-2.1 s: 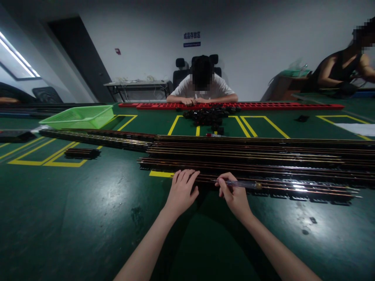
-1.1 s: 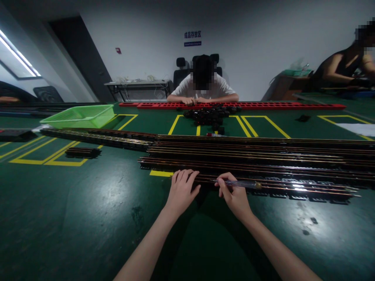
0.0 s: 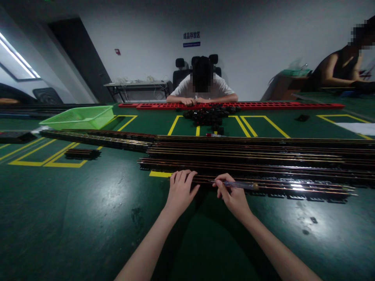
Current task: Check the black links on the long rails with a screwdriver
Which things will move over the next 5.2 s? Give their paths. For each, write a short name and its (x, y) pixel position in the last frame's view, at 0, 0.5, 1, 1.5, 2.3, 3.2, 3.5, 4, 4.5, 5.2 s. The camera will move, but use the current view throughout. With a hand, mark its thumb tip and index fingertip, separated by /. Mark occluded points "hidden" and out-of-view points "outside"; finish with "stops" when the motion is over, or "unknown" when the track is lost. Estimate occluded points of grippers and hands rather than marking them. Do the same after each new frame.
long rail with black links: (257, 188) (254, 188) (249, 186) (246, 186) (244, 186) stops
left hand: (196, 184)/(195, 174) (194, 183)/(194, 173) (190, 181)/(195, 173) (187, 182)/(194, 172) (186, 182)/(194, 171) (195, 183)/(194, 171) stops

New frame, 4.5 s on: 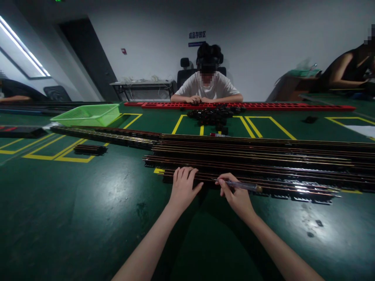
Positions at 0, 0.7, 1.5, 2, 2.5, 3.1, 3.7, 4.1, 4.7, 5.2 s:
clear-handled screwdriver: (238, 185) (237, 183) (238, 181) (238, 181) (237, 180) (238, 180) (241, 180) (243, 178) (238, 180) (237, 180)
long rail with black links: (245, 187) (246, 184) (245, 185) (245, 185) (244, 185) (242, 184) (237, 183) (231, 182) (227, 183) (227, 183)
left hand: (200, 182)/(198, 171) (200, 181)/(197, 171) (200, 181)/(197, 170) (200, 181)/(198, 170) (200, 180)/(199, 170) (199, 180)/(198, 170) (194, 179)/(198, 170) (189, 180)/(197, 170) (194, 181)/(200, 170) (201, 181)/(199, 170)
right hand: (219, 180)/(218, 183) (219, 180)/(218, 182) (219, 179)/(218, 182) (219, 178)/(220, 180) (219, 178)/(220, 180) (219, 178)/(220, 182) (222, 177)/(223, 181) (226, 176)/(225, 180) (219, 178)/(220, 181) (219, 177)/(220, 182)

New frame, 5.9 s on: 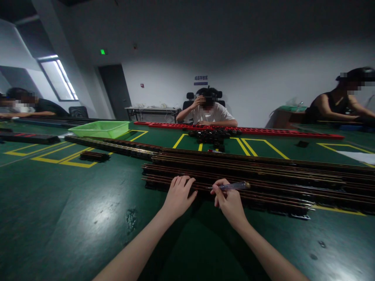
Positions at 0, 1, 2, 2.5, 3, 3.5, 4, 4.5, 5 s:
long rail with black links: (223, 194) (223, 194) (222, 193) (218, 191) (208, 189) stops
left hand: (195, 191)/(195, 181) (195, 191)/(195, 181) (195, 190)/(195, 181) (191, 188)/(193, 180) (182, 188)/(192, 180) (195, 191)/(195, 180) stops

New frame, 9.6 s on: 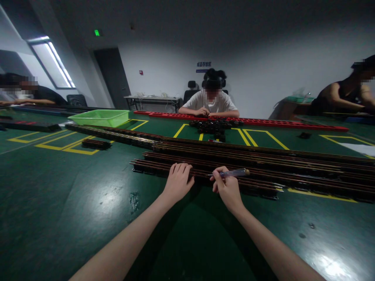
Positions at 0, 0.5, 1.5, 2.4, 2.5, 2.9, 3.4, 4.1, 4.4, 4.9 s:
long rail with black links: (203, 176) (199, 175) (193, 174) stops

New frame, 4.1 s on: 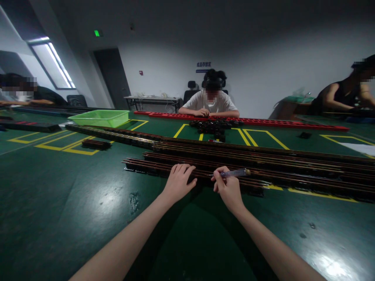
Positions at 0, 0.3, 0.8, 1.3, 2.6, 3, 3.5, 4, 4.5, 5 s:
long rail with black links: (192, 174) (193, 174) (191, 175) (187, 173) (178, 171) stops
left hand: (195, 178)/(195, 169) (196, 178)/(195, 169) (195, 178)/(193, 170) (191, 176)/(192, 169) (183, 175)/(192, 168) (184, 176)/(193, 168) (195, 178)/(193, 167) stops

